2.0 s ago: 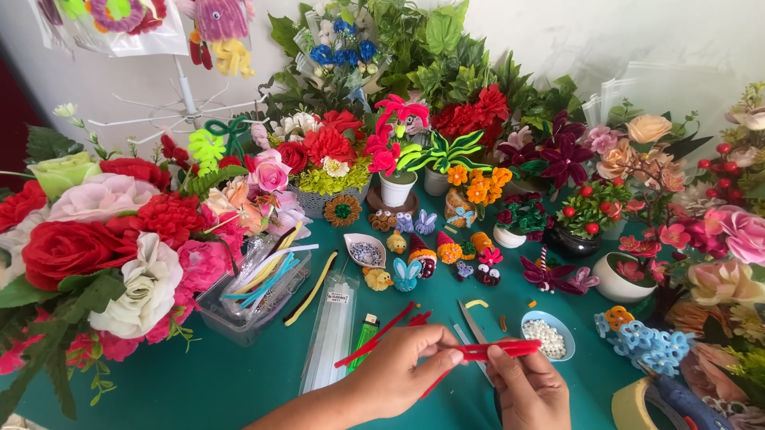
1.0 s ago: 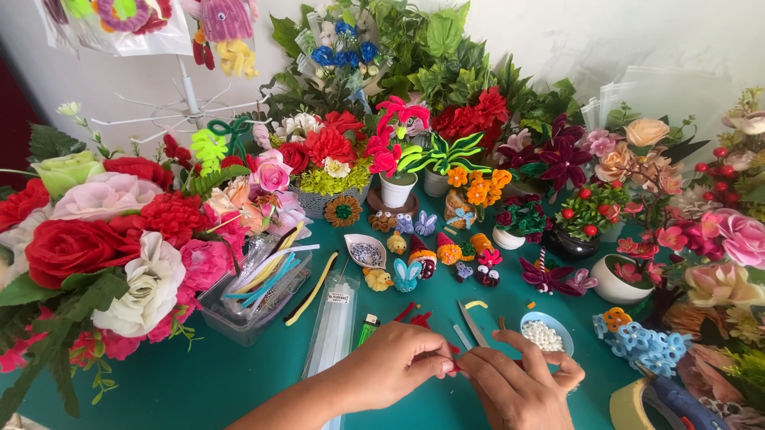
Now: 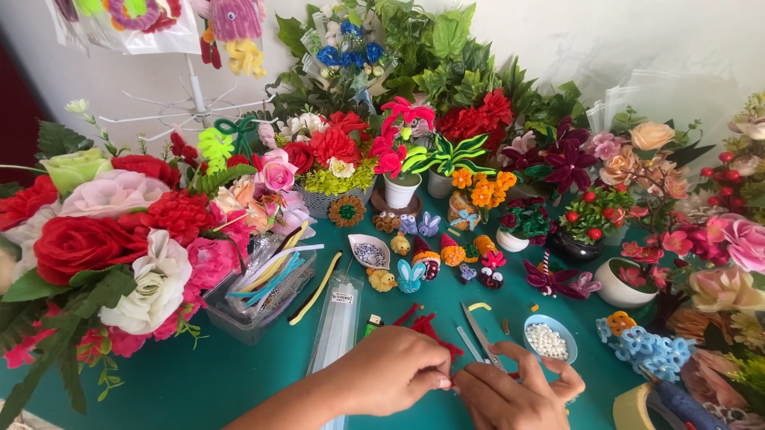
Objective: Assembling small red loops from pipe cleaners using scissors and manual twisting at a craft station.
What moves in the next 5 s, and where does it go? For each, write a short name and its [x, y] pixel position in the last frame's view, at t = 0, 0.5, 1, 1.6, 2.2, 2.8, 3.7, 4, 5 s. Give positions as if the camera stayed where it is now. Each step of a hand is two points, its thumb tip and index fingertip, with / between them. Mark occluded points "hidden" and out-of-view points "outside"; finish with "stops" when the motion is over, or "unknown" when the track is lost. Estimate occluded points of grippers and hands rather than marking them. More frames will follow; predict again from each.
bunch of red pipe cleaners: [455, 387] [459, 367] [453, 387] [472, 370] [468, 360] [472, 352] [469, 358] [465, 355] [465, 350]
left hand: [445, 382]/[437, 386] [447, 364]/[444, 379] [453, 379]/[447, 396] [461, 378]/[442, 387] [467, 363]/[465, 372] [471, 363]/[476, 352] [465, 366]/[479, 340] [468, 356]/[475, 345] [459, 343]/[463, 329]
right hand: [462, 377]/[457, 383] [491, 363]/[473, 341] [470, 395]/[456, 371] [466, 376]/[464, 390] [481, 362]/[476, 349] [479, 364]/[475, 349] [471, 358]/[470, 359] [470, 364]/[469, 353] [456, 375]/[462, 371]

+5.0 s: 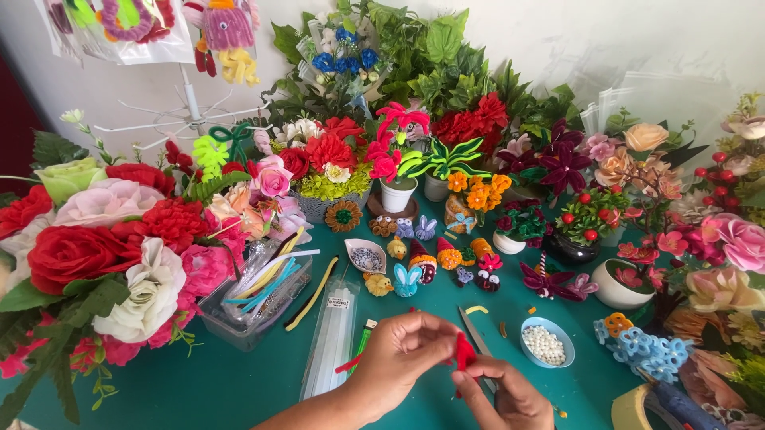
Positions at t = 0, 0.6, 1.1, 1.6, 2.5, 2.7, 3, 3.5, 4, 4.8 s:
bunch of red pipe cleaners: [463, 352] [461, 357] [461, 368] [462, 359] [478, 354] [474, 358] [471, 356] [456, 367] stops
left hand: [456, 345]/[460, 331] [461, 357]/[466, 330] [458, 377]/[470, 344] [459, 355]/[456, 346] [452, 341]/[437, 304] [467, 357]/[474, 351] [453, 346]/[446, 321] [458, 350]/[462, 356] [460, 348]/[465, 354] [455, 357]/[461, 358]
right hand: [453, 377]/[460, 374] [472, 363]/[475, 352] [471, 371]/[487, 341] [459, 374]/[460, 356] [477, 370]/[472, 355] [471, 371]/[466, 362] [477, 368]/[464, 362] [464, 376]/[451, 364] [465, 380]/[458, 364] [459, 386]/[452, 367]

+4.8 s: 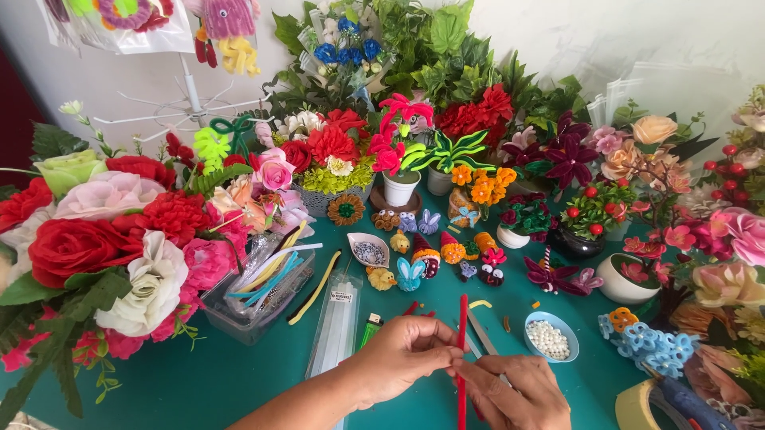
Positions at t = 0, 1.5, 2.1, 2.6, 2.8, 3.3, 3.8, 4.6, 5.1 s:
bunch of red pipe cleaners: [461, 362] [464, 354] [470, 362] [494, 340] [470, 346] [456, 325] [473, 358] [470, 350] [480, 350]
left hand: [458, 351]/[464, 352] [460, 339]/[462, 340] [467, 353]/[467, 350] [467, 357]/[476, 332] [473, 355]/[481, 342] [455, 339]/[460, 326] [476, 366]/[478, 353] [467, 347]/[472, 339] [469, 349]/[474, 336]
right hand: [462, 380]/[455, 362] [467, 387]/[451, 390] [472, 366]/[468, 362] [502, 350]/[503, 340] [478, 358]/[479, 339] [532, 351]/[524, 330] [487, 359]/[489, 353] [463, 371]/[472, 351] [471, 361]/[473, 352]

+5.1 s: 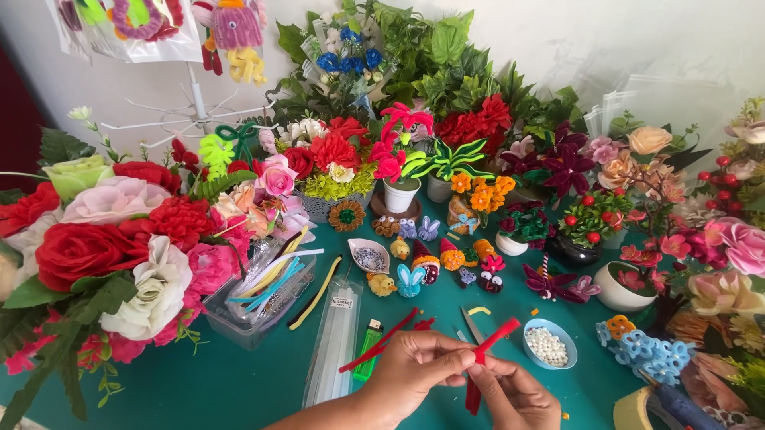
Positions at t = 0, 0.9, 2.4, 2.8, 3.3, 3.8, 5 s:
bunch of red pipe cleaners: [479, 356] [473, 366] [465, 372] [478, 361] [475, 373] [470, 386] [473, 361]
left hand: [468, 354]/[474, 341] [469, 362]/[474, 349] [472, 378]/[473, 361] [463, 354]/[467, 347] [462, 366]/[463, 362] [462, 395]/[462, 396] [468, 374]/[476, 375]
right hand: [471, 367]/[472, 357] [471, 365]/[471, 357] [460, 377]/[457, 372] [472, 372]/[484, 340] [470, 389]/[467, 360] [475, 396]/[463, 372] [488, 370]/[489, 331]

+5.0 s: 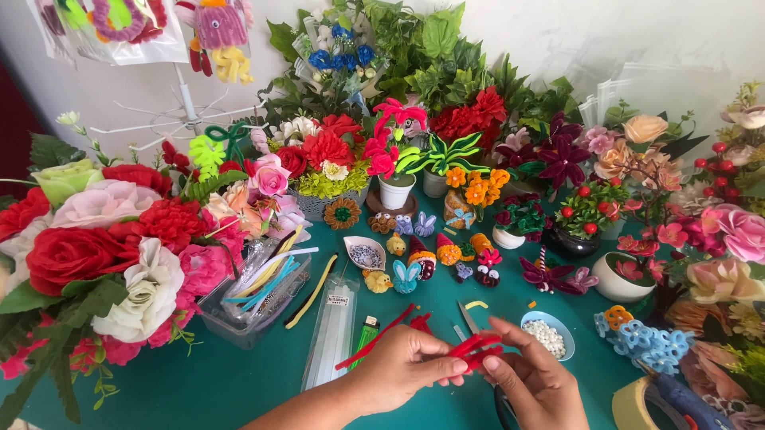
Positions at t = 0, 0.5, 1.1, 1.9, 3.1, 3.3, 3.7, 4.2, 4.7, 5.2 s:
bunch of red pipe cleaners: [471, 354] [466, 359] [460, 385] [460, 362] [456, 423] [460, 422] [478, 358] [479, 354] [463, 361] [464, 373]
left hand: [466, 367]/[474, 367] [462, 365]/[475, 375] [461, 402]/[454, 424] [459, 362]/[467, 382] [441, 417]/[450, 424] [444, 420]/[455, 424] [461, 350]/[466, 365] [463, 359]/[468, 352] [454, 347]/[461, 362] [462, 372]/[462, 383]
right hand: [487, 363]/[487, 324] [481, 366]/[477, 349] [463, 377]/[455, 345] [476, 377]/[468, 358] [460, 415]/[449, 416] [463, 403]/[451, 399] [465, 376]/[469, 351] [475, 359]/[469, 354] [468, 375]/[467, 347] [464, 372]/[464, 376]

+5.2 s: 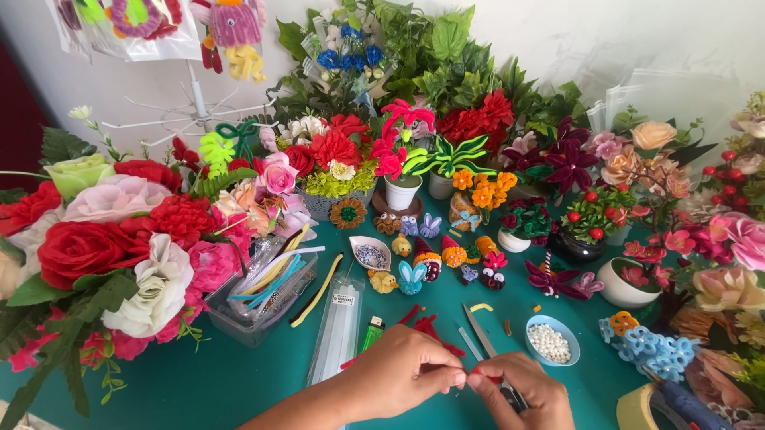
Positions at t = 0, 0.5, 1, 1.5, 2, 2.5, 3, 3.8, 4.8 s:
bunch of red pipe cleaners: [470, 379] [466, 360] [466, 370] [464, 381] [467, 377] [460, 386] [470, 362] [465, 372] [467, 358]
left hand: [468, 378]/[467, 388] [462, 360]/[465, 372] [466, 372]/[465, 370] [462, 378]/[462, 379] [460, 366]/[460, 382] [456, 381]/[448, 394] [453, 354]/[458, 352] [454, 346]/[455, 362] [456, 340]/[459, 299]
right hand: [469, 377]/[468, 381] [463, 379]/[468, 357] [469, 375]/[464, 360] [466, 377]/[458, 395] [462, 384]/[467, 359] [460, 389]/[453, 388] [485, 376]/[480, 356] [482, 383]/[472, 365] [484, 366]/[480, 352]

